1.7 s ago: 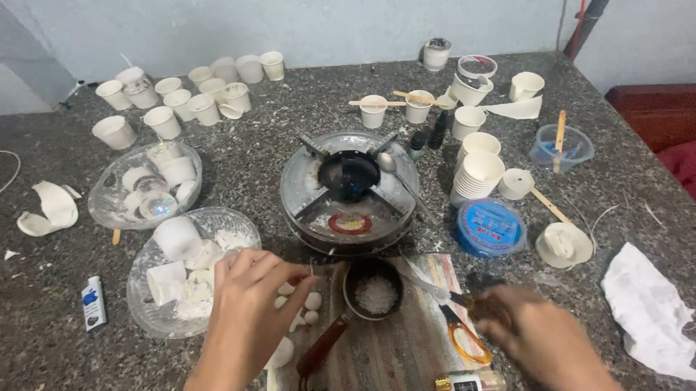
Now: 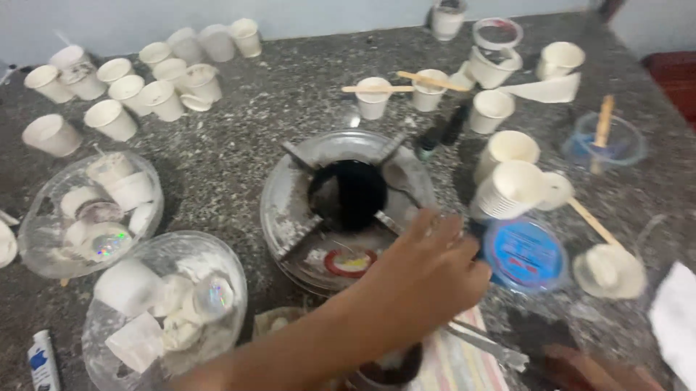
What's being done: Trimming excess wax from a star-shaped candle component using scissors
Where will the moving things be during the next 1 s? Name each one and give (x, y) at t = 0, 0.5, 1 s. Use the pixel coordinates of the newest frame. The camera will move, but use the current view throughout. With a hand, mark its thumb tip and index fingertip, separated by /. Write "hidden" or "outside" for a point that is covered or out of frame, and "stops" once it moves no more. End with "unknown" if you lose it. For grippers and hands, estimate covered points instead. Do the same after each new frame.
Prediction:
orange-handled scissors: hidden (583, 339) (611, 323)
round blue plastic tub: (524, 255) (484, 230) (486, 242)
left hand: (463, 261)/(455, 277) (495, 228)/(489, 200) (475, 229)/(471, 224)

